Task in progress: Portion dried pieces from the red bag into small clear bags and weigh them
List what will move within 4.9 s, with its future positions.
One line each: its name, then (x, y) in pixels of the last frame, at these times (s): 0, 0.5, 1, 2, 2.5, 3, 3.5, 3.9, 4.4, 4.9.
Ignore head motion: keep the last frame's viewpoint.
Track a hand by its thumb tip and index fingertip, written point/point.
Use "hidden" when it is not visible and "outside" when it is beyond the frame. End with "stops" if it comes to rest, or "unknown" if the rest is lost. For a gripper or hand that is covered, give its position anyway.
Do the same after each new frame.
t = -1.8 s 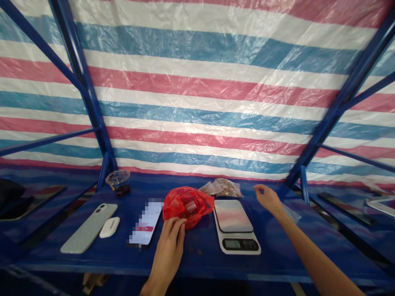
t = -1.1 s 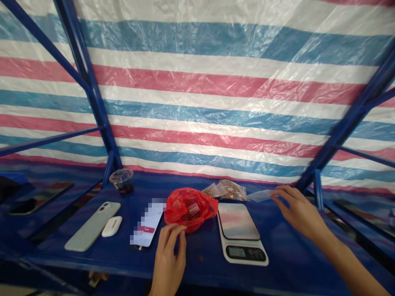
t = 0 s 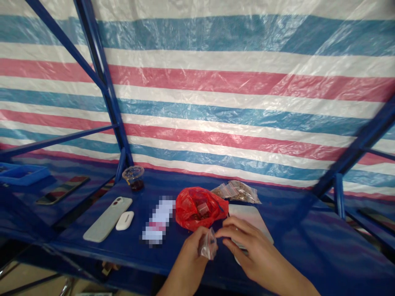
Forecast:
red plastic bag: (201, 208) (195, 203) (204, 213) (198, 209) (201, 207) (200, 209) (201, 211) (203, 216) (206, 218) (208, 224)
small clear zip bag: (209, 244) (190, 214) (192, 197) (185, 235) (196, 220) (190, 221) (192, 223) (189, 223) (192, 219) (188, 218)
left hand: (218, 245)/(214, 244) (190, 216)/(189, 216) (187, 202)/(189, 197) (188, 228)/(181, 230) (197, 220)/(192, 218) (194, 221)/(188, 219) (196, 221)/(189, 219) (193, 222)/(188, 220) (194, 221)/(192, 215) (193, 219)/(190, 213)
right hand: (227, 238)/(216, 238) (211, 210)/(200, 206) (215, 202)/(207, 200) (217, 220)/(208, 214) (214, 227)/(207, 218) (214, 230)/(208, 220) (213, 232)/(204, 224) (213, 227)/(208, 222) (218, 227)/(210, 216) (216, 228)/(208, 220)

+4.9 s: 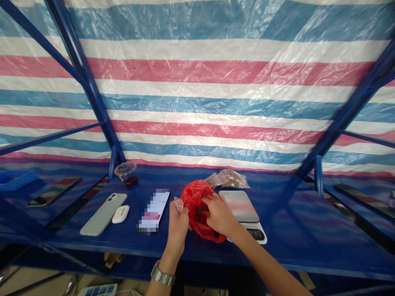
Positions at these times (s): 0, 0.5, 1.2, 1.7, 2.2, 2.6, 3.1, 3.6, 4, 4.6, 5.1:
red plastic bag: (200, 210) (200, 209) (207, 212) (207, 212) (207, 212) (207, 212) (207, 212) (200, 206) (194, 207) (191, 209) (194, 216)
small clear zip bag: (179, 205) (190, 219) (191, 213) (192, 210) (195, 212) (193, 211) (190, 236) (187, 223) (179, 221) (174, 216) (172, 223)
small clear measuring cup: hidden hidden (204, 209) (204, 203) (198, 208) (196, 207) (209, 207) hidden hidden hidden hidden
left hand: (186, 207)/(184, 202) (196, 218)/(189, 215) (191, 219)/(191, 212) (196, 211)/(192, 198) (197, 211)/(195, 200) (197, 210)/(196, 204) (197, 226)/(192, 232) (193, 215)/(187, 214) (185, 213)/(181, 214) (178, 209)/(175, 213) (179, 213)/(174, 216)
right hand: (208, 214)/(201, 207) (213, 218)/(202, 211) (210, 214)/(201, 209) (208, 209)/(201, 203) (205, 209)/(193, 203) (206, 210)/(188, 205) (218, 210)/(206, 206) (198, 195)/(193, 195) (192, 197)/(188, 198) (194, 208)/(186, 204) (202, 218)/(192, 207)

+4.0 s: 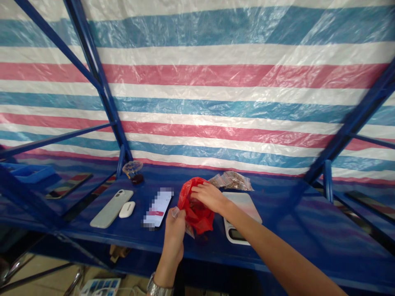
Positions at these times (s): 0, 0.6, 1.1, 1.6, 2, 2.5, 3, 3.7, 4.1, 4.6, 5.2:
red plastic bag: (196, 206) (193, 208) (196, 215) (197, 214) (199, 215) (199, 215) (203, 216) (198, 213) (198, 211) (201, 206) (198, 211)
small clear zip bag: (181, 219) (177, 214) (174, 221) (174, 217) (178, 222) (176, 222) (182, 226) (176, 221) (177, 216) (179, 206) (176, 218)
left hand: (187, 212)/(183, 212) (181, 207)/(177, 211) (182, 211)/(177, 214) (181, 212)/(176, 213) (184, 213)/(179, 218) (183, 218)/(178, 218) (190, 216)/(185, 222) (182, 212)/(179, 217) (185, 212)/(181, 212) (187, 208)/(183, 208) (183, 214)/(180, 215)
right hand: (194, 197)/(190, 197) (196, 208)/(188, 204) (204, 218)/(194, 207) (204, 216)/(195, 206) (209, 220)/(199, 209) (211, 219)/(200, 208) (215, 225)/(205, 214) (208, 217)/(203, 210) (205, 219)/(198, 206) (207, 215)/(200, 201) (212, 214)/(201, 203)

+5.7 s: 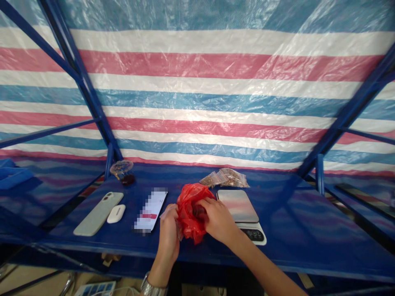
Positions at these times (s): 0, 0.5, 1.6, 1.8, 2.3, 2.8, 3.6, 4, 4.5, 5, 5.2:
red plastic bag: (194, 212) (198, 203) (198, 203) (198, 203) (198, 203) (200, 217) (201, 215) (200, 212) (197, 211) (196, 198) (196, 198)
small clear zip bag: (171, 218) (182, 214) (190, 214) (189, 217) (185, 217) (184, 216) (182, 207) (180, 205) (180, 206) (178, 209) (185, 208)
small clear measuring cup: hidden (193, 206) (193, 210) (193, 209) (193, 209) hidden hidden hidden hidden (204, 196) (192, 202)
left hand: (180, 214)/(176, 215) (188, 208)/(187, 210) (196, 214)/(195, 207) (198, 216)/(195, 207) (194, 215)/(189, 212) (195, 214)/(186, 215) (190, 207)/(188, 207) (188, 205)/(187, 205) (190, 206)/(187, 206) (186, 203)/(183, 204) (192, 205)/(190, 201)
right hand: (204, 216)/(195, 209) (201, 210)/(191, 203) (203, 215)/(187, 209) (201, 215)/(185, 214) (204, 211)/(189, 204) (211, 219)/(196, 217) (210, 213)/(202, 206) (210, 212)/(203, 204) (208, 211)/(199, 203) (207, 200)/(202, 194) (199, 205)/(190, 198)

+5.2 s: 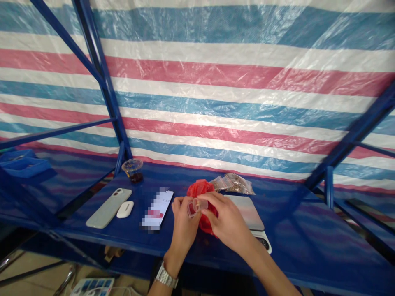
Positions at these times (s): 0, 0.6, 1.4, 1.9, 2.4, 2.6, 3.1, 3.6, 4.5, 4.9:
small clear zip bag: (192, 210) (198, 204) (220, 212) (243, 213) (247, 209) (244, 209) (239, 211) (239, 211) (241, 208) (247, 209)
small clear measuring cup: (199, 204) (202, 199) (270, 215) (271, 210) stops
left hand: (199, 207)/(197, 204) (204, 203)/(201, 199) (231, 215)/(223, 206) (245, 212)/(240, 207) (242, 201)/(241, 202) (238, 203)/(237, 192) (221, 189)/(225, 191) (224, 191)/(227, 196) (230, 199)/(232, 207) (233, 202)/(236, 204)
right hand: (207, 207)/(198, 200) (211, 201)/(199, 194) (269, 223)/(266, 213) (248, 204)/(243, 203) (258, 205)/(255, 201) (269, 204)/(261, 205) (285, 208)/(275, 210) (278, 206)/(269, 208) (256, 204)/(253, 201) (257, 205)/(254, 204)

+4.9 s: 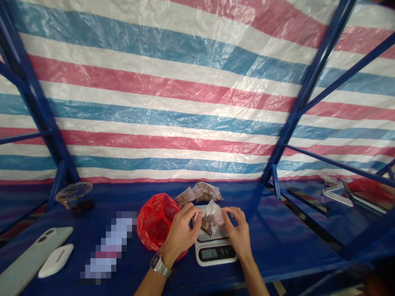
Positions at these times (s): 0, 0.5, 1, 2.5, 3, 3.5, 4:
red plastic bag: (159, 223) (159, 223) (159, 223) (159, 223) (159, 223) (159, 227) (171, 224)
small clear zip bag: (211, 220) (201, 218) (193, 220) (184, 221) (197, 189) stops
left hand: (200, 214)/(204, 216) (199, 206)/(202, 207) (199, 206)/(202, 209) (201, 210)/(202, 212) (196, 205)/(200, 208) (179, 208)/(185, 211) (141, 234)/(161, 214)
right hand: (223, 212)/(221, 211) (211, 206)/(212, 201) (208, 206)/(209, 201) (204, 208)/(206, 199) (226, 182)/(227, 177) (195, 233)/(189, 226) (183, 224)/(187, 231)

